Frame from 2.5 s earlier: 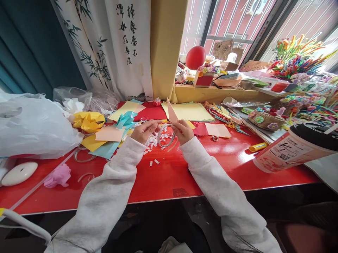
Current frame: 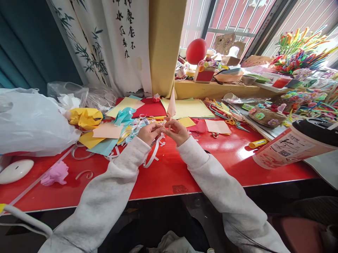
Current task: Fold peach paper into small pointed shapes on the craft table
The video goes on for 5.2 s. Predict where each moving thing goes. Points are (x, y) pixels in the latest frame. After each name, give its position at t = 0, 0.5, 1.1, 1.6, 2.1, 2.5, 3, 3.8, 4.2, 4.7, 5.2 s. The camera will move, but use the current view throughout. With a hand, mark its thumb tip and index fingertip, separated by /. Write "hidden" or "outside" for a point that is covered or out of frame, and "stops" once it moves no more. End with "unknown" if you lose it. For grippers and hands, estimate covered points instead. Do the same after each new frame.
thin white tape roll: (153, 151) (163, 141) (161, 139) (152, 142) (150, 144) (147, 144) (148, 146) (150, 146) (150, 146) (153, 149) (156, 151)
left hand: (166, 128)/(164, 130) (166, 130)/(164, 122) (163, 125)/(162, 119) (164, 131)/(165, 124) (163, 133)/(164, 129) (161, 134)/(163, 130) (163, 137)/(164, 134) (163, 136)/(165, 132) (165, 136)/(163, 137) (165, 137)/(164, 136) (169, 139)/(166, 130)
right hand: (163, 131)/(165, 127) (168, 126)/(165, 125) (166, 127)/(163, 124) (165, 130)/(163, 130) (167, 128)/(164, 131) (167, 131)/(162, 119) (165, 133)/(160, 122) (164, 135)/(160, 120) (165, 134)/(163, 125) (165, 136)/(165, 140) (166, 138)/(167, 142)

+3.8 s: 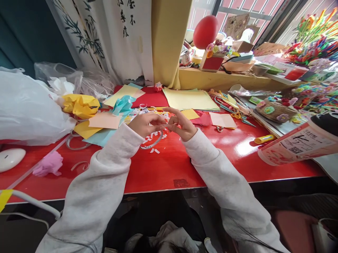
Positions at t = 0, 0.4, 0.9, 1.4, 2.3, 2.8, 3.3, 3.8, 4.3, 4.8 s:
pointed folded peach paper: hidden hidden hidden hidden (183, 119) (182, 119) (182, 123) (181, 109) stops
thin white tape roll: (151, 138) (151, 138) (154, 141) (156, 143) (155, 140) (154, 138) (169, 142) (168, 155) (163, 143) (162, 137)
left hand: (165, 128)/(167, 124) (168, 127)/(165, 129) (167, 129)/(165, 128) (172, 131)/(169, 121) (170, 128)/(172, 128) (166, 121)/(170, 114) (169, 129)/(170, 111) (169, 140)/(171, 131) (159, 131)/(163, 132) (157, 124)/(164, 123)
right hand: (167, 126)/(162, 110) (168, 125)/(166, 115) (167, 128)/(167, 132) (169, 130)/(169, 134) (192, 106)/(186, 110) (192, 107)/(187, 91) (192, 106)/(193, 85) (187, 109)/(194, 85) (189, 108)/(193, 86) (190, 109)/(194, 87)

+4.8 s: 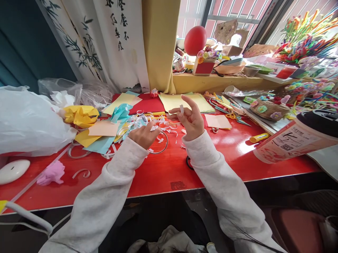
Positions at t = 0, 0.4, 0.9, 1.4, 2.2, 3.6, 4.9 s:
pointed folded peach paper: (174, 115) (173, 116) hidden hidden hidden (184, 118) (184, 118)
thin white tape roll: (157, 142) (163, 144) (167, 153) (162, 154) stops
short white tape piece: (182, 109) (181, 111) (179, 111) (171, 116) (160, 124) stops
left hand: (152, 130)/(159, 128) (161, 135)/(161, 129) (167, 142)/(167, 139) (154, 130)/(158, 122) (156, 130)/(160, 122) (159, 129)/(160, 125) (160, 128)/(161, 127)
right hand: (180, 114)/(182, 94) (179, 115)/(176, 103) (175, 116)/(172, 118) unknown

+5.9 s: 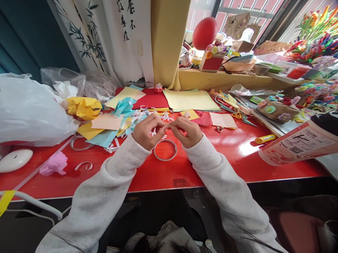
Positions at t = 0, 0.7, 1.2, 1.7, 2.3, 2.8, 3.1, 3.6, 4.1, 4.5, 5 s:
pointed folded peach paper: (187, 115) (183, 107) (181, 102) (179, 105) (179, 98) (178, 103) (177, 102) (175, 99) (170, 101) (169, 103) (178, 98)
left hand: (167, 127)/(167, 128) (149, 115)/(147, 120) (170, 130)/(170, 121) (165, 126)/(167, 126) (165, 123)/(166, 128) (164, 121)/(161, 117) (164, 123)/(164, 118) (166, 124)/(164, 122) (165, 124)/(164, 123) (166, 127)/(166, 123) (172, 133)/(169, 114)
right hand: (172, 127)/(170, 130) (172, 124)/(166, 121) (171, 124)/(163, 122) (171, 118)/(166, 126) (169, 119)/(166, 124) (164, 121)/(163, 125) (165, 123)/(165, 128) (169, 119)/(163, 118) (163, 127)/(160, 121) (165, 126)/(161, 125) (170, 120)/(166, 123)

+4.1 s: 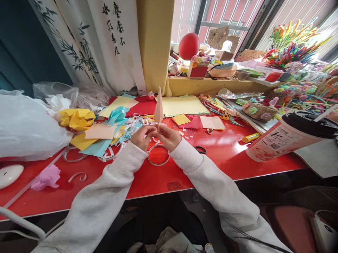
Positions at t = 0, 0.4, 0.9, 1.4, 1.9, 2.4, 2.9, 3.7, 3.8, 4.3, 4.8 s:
pointed folded peach paper: (159, 109) (158, 111) (166, 106) (159, 106) (160, 109) (155, 108) (155, 108) (153, 113) (153, 114) (148, 109) (157, 112)
left hand: (156, 131)/(156, 130) (157, 133)/(157, 130) (163, 138)/(159, 122) (160, 137)/(158, 129) (161, 138)/(157, 133) (158, 136)/(158, 131) (159, 138)/(161, 128) (160, 138)/(159, 131) (160, 138)/(160, 132) (153, 132)/(152, 126) (155, 134)/(155, 123)
right hand: (155, 134)/(151, 128) (157, 132)/(153, 132) (161, 127)/(157, 130) (157, 130)/(155, 130) (159, 126)/(159, 129) (156, 133)/(156, 132) (156, 133)/(157, 132) (157, 134)/(159, 135) (158, 134)/(160, 136) (160, 131)/(155, 127) (157, 139)/(151, 132)

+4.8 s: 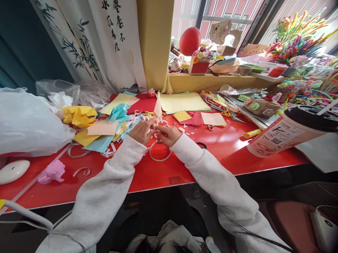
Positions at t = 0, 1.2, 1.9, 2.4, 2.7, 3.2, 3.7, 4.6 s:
pointed folded peach paper: (158, 108) (190, 59) (177, 64) (277, 3) (180, 71) (201, 113) (201, 114) (167, 120)
left hand: (156, 130)/(156, 119) (124, 113)/(117, 107) (128, 116)/(125, 109) (130, 118)/(129, 111) (130, 118)/(129, 110) (132, 118)/(131, 112) (133, 120)/(133, 114) (153, 124)/(156, 130)
right hand: (158, 135)/(152, 128) (194, 66)/(190, 52) (201, 76)/(201, 50) (205, 77)/(211, 50) (200, 86)/(202, 63) (203, 114)/(202, 108) (204, 118)/(205, 115) (174, 120)/(172, 109)

